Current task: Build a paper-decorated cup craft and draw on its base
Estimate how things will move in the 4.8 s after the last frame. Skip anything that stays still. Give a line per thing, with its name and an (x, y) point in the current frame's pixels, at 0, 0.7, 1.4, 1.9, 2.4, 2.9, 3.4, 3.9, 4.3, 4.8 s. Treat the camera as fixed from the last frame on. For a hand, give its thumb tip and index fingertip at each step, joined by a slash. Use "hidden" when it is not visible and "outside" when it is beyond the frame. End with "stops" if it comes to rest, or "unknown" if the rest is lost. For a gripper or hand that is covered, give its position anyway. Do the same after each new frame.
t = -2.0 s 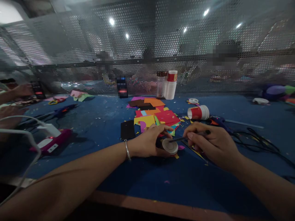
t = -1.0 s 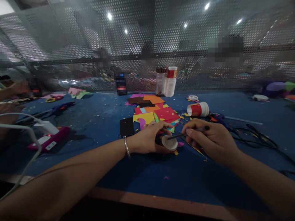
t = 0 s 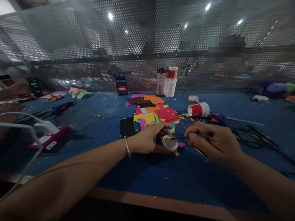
black pen: (191, 136) (192, 137) (193, 136) (194, 135) (193, 135) (184, 128) (182, 127) stops
right hand: (189, 134)/(186, 141) (190, 135)/(187, 141) (189, 132)/(189, 140) (190, 130)/(190, 138) (188, 129)/(191, 140) (180, 117)/(184, 128) (180, 118)/(182, 126) (179, 120)/(181, 127) stops

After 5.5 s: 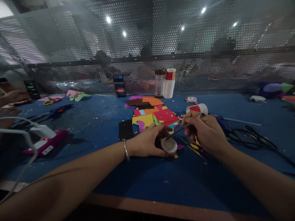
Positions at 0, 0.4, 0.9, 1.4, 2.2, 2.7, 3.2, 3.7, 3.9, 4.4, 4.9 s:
black pen: (184, 128) (186, 129) (187, 130) (187, 131) (185, 135) (186, 135) (188, 136) (186, 136) stops
left hand: (171, 159)/(171, 134) (170, 159)/(171, 134) (170, 159)/(170, 133) (171, 159)/(170, 134) (172, 159)/(171, 142) (172, 159)/(171, 142) (172, 159)/(169, 139) stops
right hand: (184, 120)/(183, 126) (185, 122)/(184, 129) (186, 124)/(185, 131) (185, 125)/(184, 131) (182, 128)/(183, 136) (183, 129)/(184, 138) (184, 128)/(186, 139) (182, 128)/(184, 138) (182, 130)/(184, 138) (182, 129)/(183, 136) (182, 130)/(182, 136)

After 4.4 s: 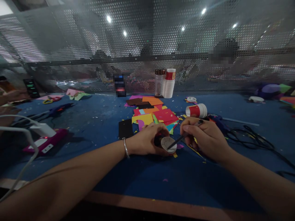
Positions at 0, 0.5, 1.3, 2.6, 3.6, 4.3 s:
right hand: (181, 128)/(182, 135) (181, 129)/(181, 135) (181, 127)/(182, 134) (182, 124)/(183, 131) stops

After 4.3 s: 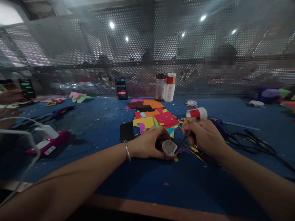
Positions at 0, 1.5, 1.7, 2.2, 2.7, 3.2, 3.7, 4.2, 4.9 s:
paper-decorated cup with white base: (169, 149) (169, 148) (166, 137) (168, 138) (171, 129) (170, 126) (168, 135) (170, 152) (170, 151)
black pen: (187, 136) (191, 131) (207, 122) (187, 127) (192, 124) (192, 126) (188, 131) (195, 128) (189, 138)
left hand: (172, 162)/(168, 141) (171, 158)/(168, 138) (168, 147)/(167, 130) (163, 145)/(174, 127) (172, 137)/(169, 126) (170, 127)/(170, 125) (168, 134)/(165, 133) (166, 145)/(161, 136) (172, 163)/(173, 134)
right hand: (183, 126)/(185, 135) (189, 125)/(188, 132) (198, 117)/(194, 124) (171, 132)/(175, 128) (177, 125)/(181, 125) (175, 127)/(180, 126) (174, 132)/(177, 134) (188, 122)/(185, 132) (183, 130)/(184, 142)

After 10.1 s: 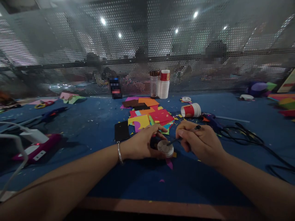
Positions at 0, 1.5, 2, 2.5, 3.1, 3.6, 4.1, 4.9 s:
left hand: (169, 160)/(168, 133) (171, 166)/(169, 132) stops

